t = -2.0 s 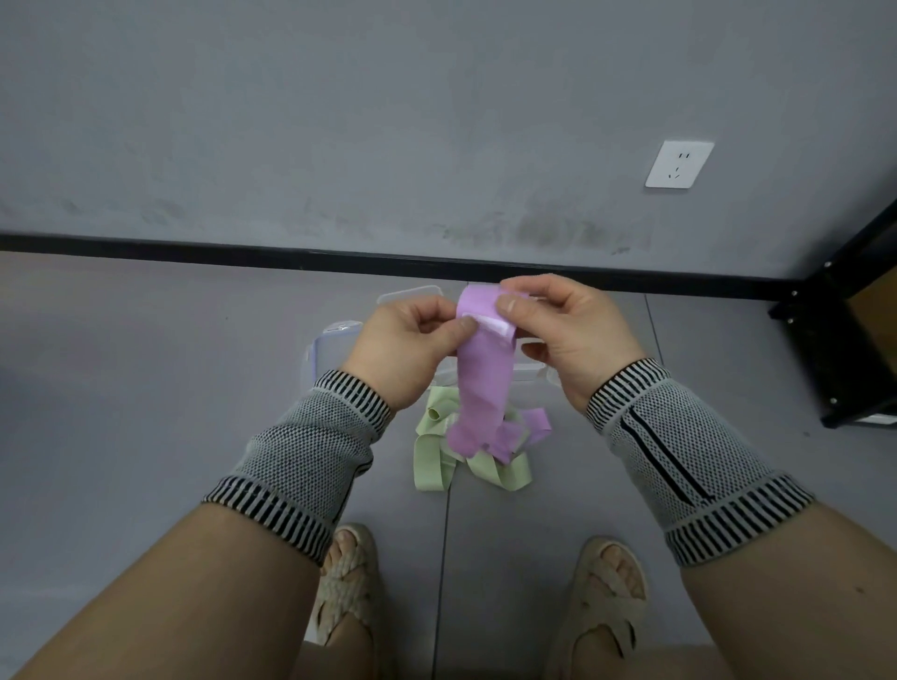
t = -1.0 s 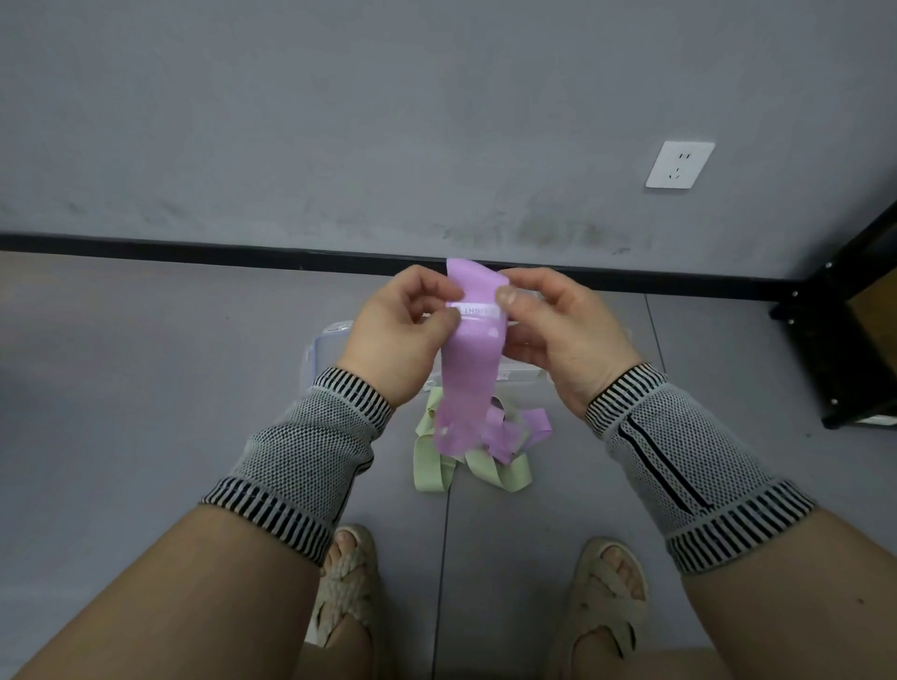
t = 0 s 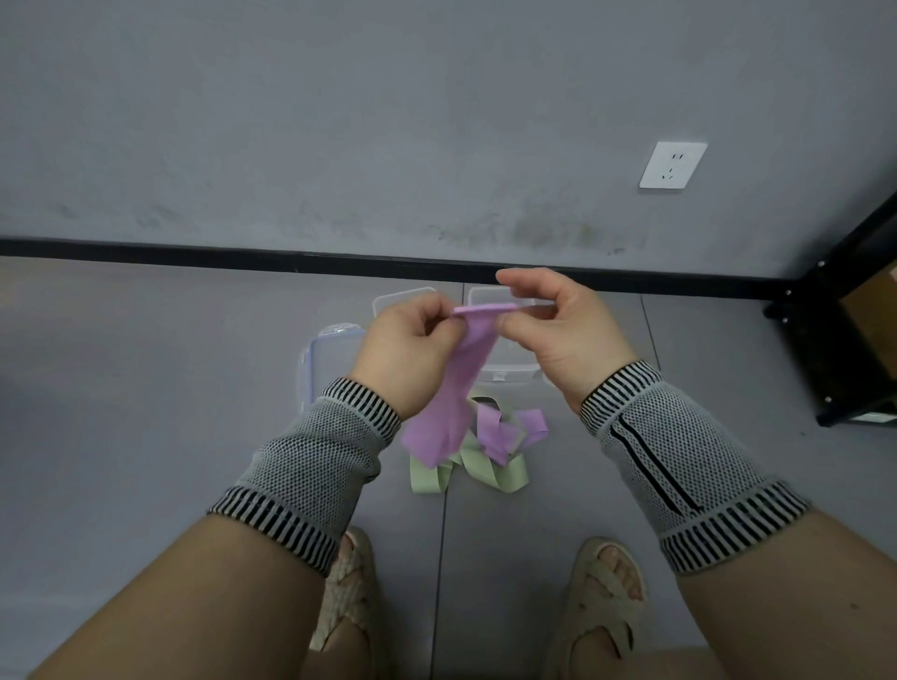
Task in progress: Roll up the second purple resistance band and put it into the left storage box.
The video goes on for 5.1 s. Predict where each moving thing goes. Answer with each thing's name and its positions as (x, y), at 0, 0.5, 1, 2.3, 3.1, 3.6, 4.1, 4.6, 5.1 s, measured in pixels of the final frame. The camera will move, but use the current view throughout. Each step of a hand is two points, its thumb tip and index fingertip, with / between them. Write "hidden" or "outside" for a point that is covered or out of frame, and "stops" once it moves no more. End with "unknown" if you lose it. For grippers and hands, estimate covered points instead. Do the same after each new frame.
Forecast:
purple resistance band: (453, 379) (478, 375) (479, 376) (466, 380) (468, 379) (455, 401) (469, 379) (476, 379) (483, 384)
left hand: (456, 321)/(466, 336) (467, 315)/(478, 317) (469, 306)/(478, 319) (479, 327)/(474, 336) (485, 326)/(481, 337) (464, 316)/(472, 334) (468, 306)/(471, 320) (468, 322)/(478, 324) (482, 334)/(485, 325)
right hand: (494, 319)/(491, 277) (487, 319)/(486, 316) (489, 312)/(492, 312) (481, 327)/(476, 324) (485, 323)/(483, 320) (484, 325)/(462, 324) (485, 297)/(482, 323) (481, 322)/(490, 321) (481, 327)/(492, 318)

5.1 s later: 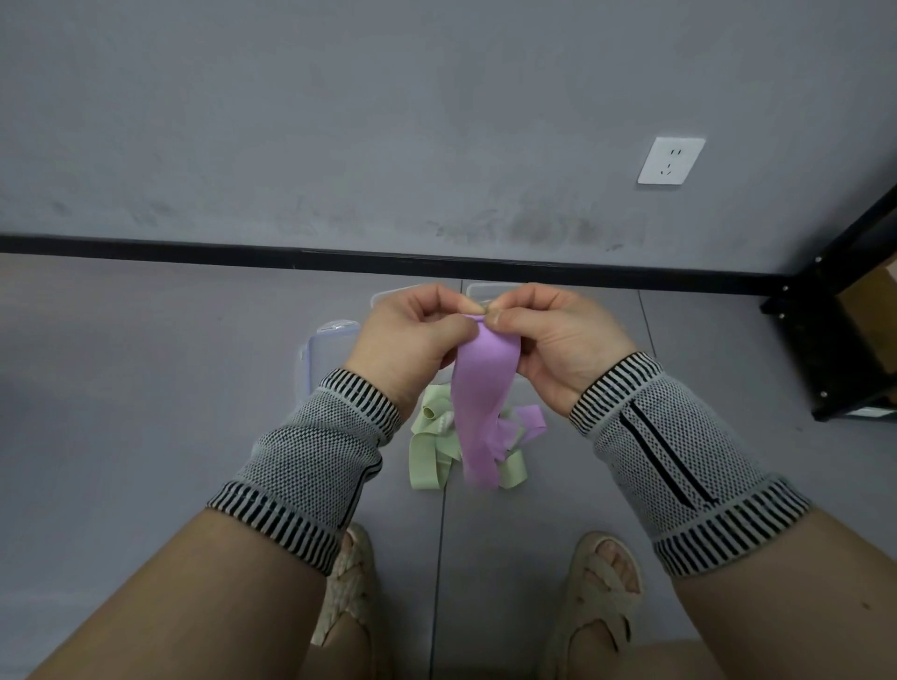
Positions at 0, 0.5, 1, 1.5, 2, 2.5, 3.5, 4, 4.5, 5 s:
purple resistance band: (482, 381) (472, 373) (484, 377) (481, 379) (465, 353) (449, 365) (474, 347) (476, 345) stops
left hand: (482, 331)/(484, 322) (472, 321)/(473, 316) (478, 320)/(473, 305) (475, 318)/(471, 303) (462, 308)/(461, 297) (458, 301)/(457, 297) (466, 312)/(462, 296) (462, 314)/(457, 312) (467, 314)/(460, 318) (460, 315)/(455, 312)
right hand: (480, 324)/(492, 315) (484, 306)/(487, 317) (482, 324)/(493, 313) (484, 314)/(491, 310) (487, 312)/(490, 309) (489, 305)/(501, 285) (503, 298)/(504, 297) (514, 286)/(512, 288) (515, 285)/(515, 285) (498, 300)/(506, 287)

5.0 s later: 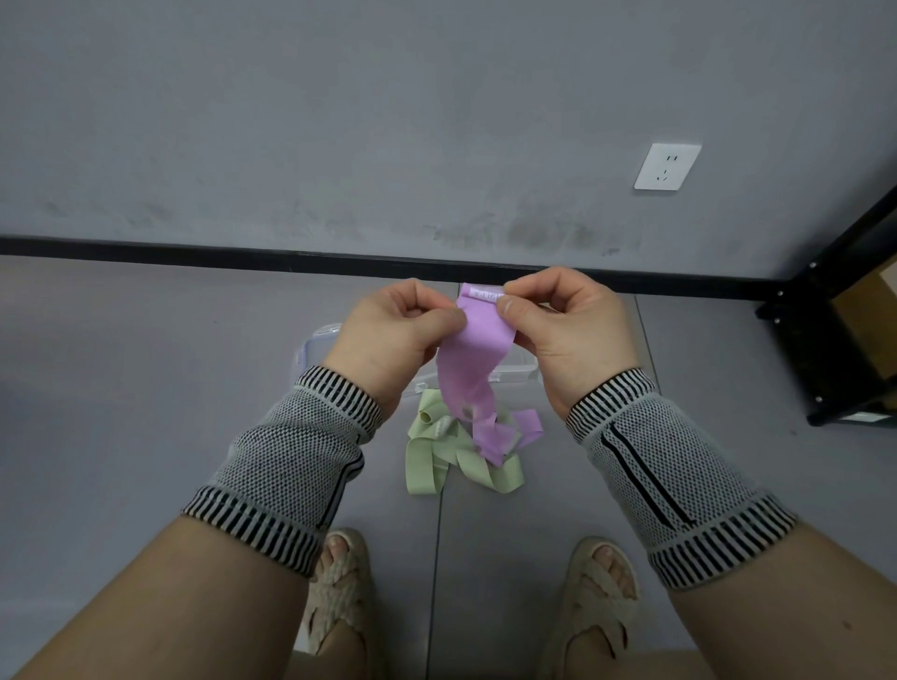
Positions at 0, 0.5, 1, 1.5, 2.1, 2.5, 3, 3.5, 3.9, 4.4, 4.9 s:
purple resistance band: (472, 346) (458, 372) (457, 358) (462, 351) (464, 350) (454, 355) (464, 350) (465, 361) (458, 360) (455, 367) (452, 367)
left hand: (458, 322)/(452, 320) (467, 299)/(469, 300) (460, 302)/(460, 299) (452, 308)/(455, 299) (463, 317)/(467, 296) (444, 304)/(447, 292) (452, 301)/(452, 295) (465, 322)/(447, 292) (463, 321)/(459, 292) (461, 321)/(466, 306) (460, 319)/(456, 315)
right hand: (496, 307)/(504, 295) (487, 310)/(491, 304) (488, 307)/(487, 305) (481, 313)/(482, 306) (486, 314)/(491, 303) (493, 310)/(505, 293) (490, 306)/(502, 305) (480, 321)/(482, 316) (477, 324)/(488, 315) (473, 329)/(478, 325) (466, 338)/(477, 326)

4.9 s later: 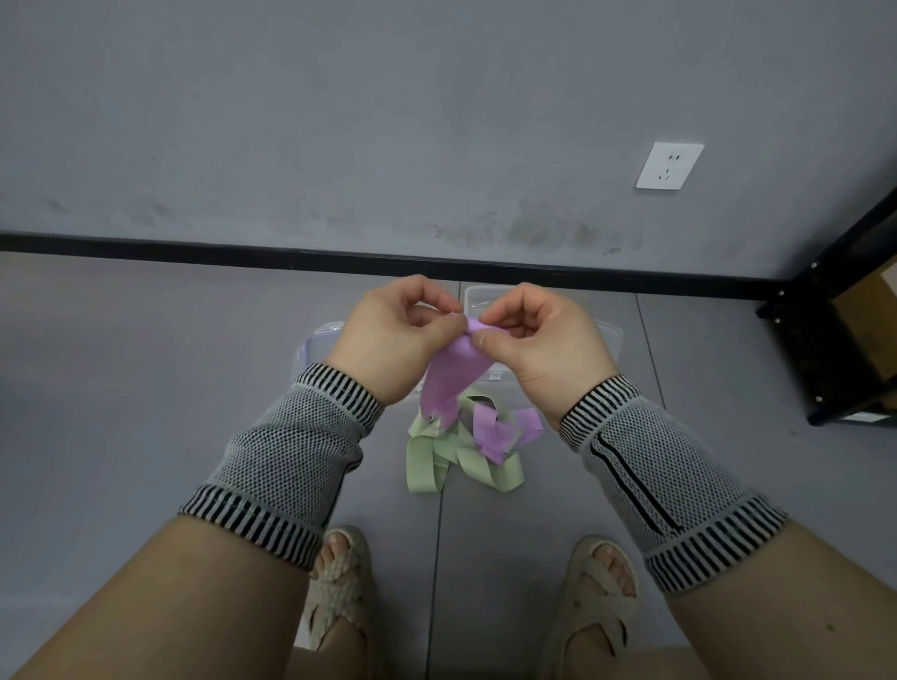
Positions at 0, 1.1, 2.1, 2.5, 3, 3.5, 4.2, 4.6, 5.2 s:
purple resistance band: (455, 365) (464, 349) (445, 374) (456, 349) (472, 340) (489, 327) (482, 335) (471, 343) (475, 344)
left hand: (464, 317)/(459, 314) (454, 322)/(448, 323) (472, 306)/(468, 323) (449, 310)/(462, 305) (448, 310)/(453, 294) (457, 303)/(453, 302) (465, 344)/(471, 263) (462, 310)/(464, 297) (464, 314)/(464, 299)
right hand: (469, 336)/(481, 324) (498, 322)/(508, 313) (467, 344)/(485, 330) (482, 321)/(492, 318) (493, 305)/(498, 306) (507, 293)/(514, 292) (502, 308)/(515, 294) (484, 322)/(491, 296) (487, 319)/(493, 303)

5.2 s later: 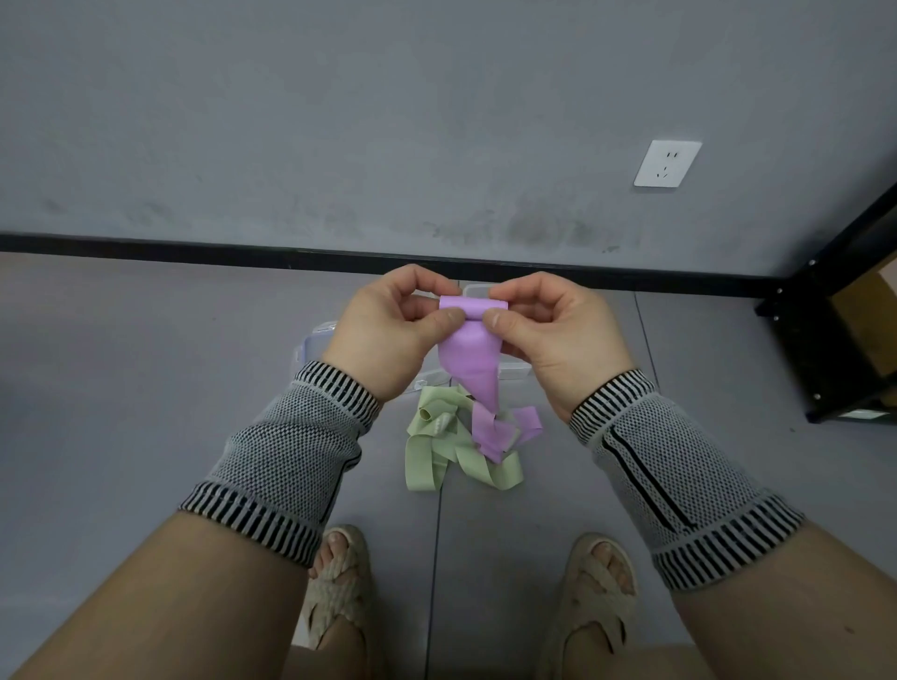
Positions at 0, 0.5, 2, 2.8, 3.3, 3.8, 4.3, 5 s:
purple resistance band: (471, 342) (476, 318) (507, 318) (472, 303) (479, 303) (477, 332) (482, 327) (496, 343)
left hand: (460, 312)/(460, 297) (427, 287)/(436, 265) (491, 356)/(492, 285) (427, 274)/(452, 301) (430, 318)/(421, 297) (452, 312)/(457, 274) (459, 322)/(464, 308) (461, 310)/(455, 301)
right hand: (483, 317)/(488, 301) (493, 312)/(485, 300) (527, 294)/(526, 288) (517, 293)/(517, 289) (534, 292)/(533, 286) (479, 321)/(467, 313) (482, 324)/(498, 301) (498, 292)/(506, 296)

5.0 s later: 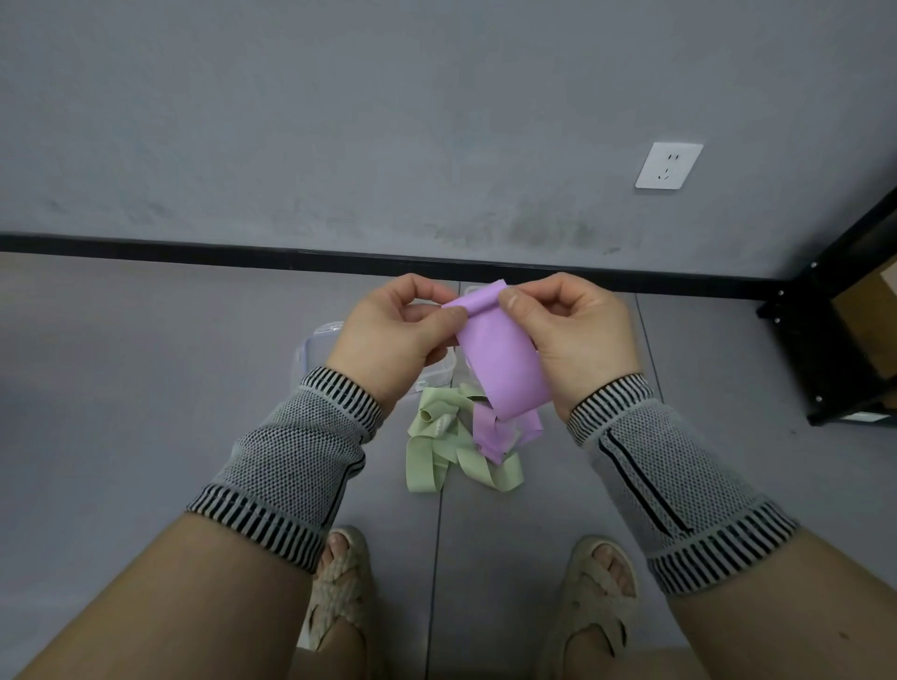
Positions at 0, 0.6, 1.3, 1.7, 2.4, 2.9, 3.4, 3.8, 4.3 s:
purple resistance band: (498, 345) (486, 329) (486, 336) (492, 332) (502, 329) (489, 334) (485, 329) (478, 331) (472, 332)
left hand: (463, 312)/(457, 303) (452, 317)/(454, 300) (457, 328)/(462, 319) (458, 331)/(456, 319) (479, 331)/(483, 320) (467, 313)/(475, 315) (469, 311)/(464, 322) (466, 313)/(449, 316) (471, 297)/(469, 292)
right hand: (500, 294)/(508, 298) (509, 304)/(506, 290) (513, 294)/(507, 285) (519, 290)/(512, 282) (522, 286)/(516, 279) (516, 293)/(509, 282) (512, 293)/(512, 280) (492, 311)/(502, 288) (490, 318)/(488, 299)

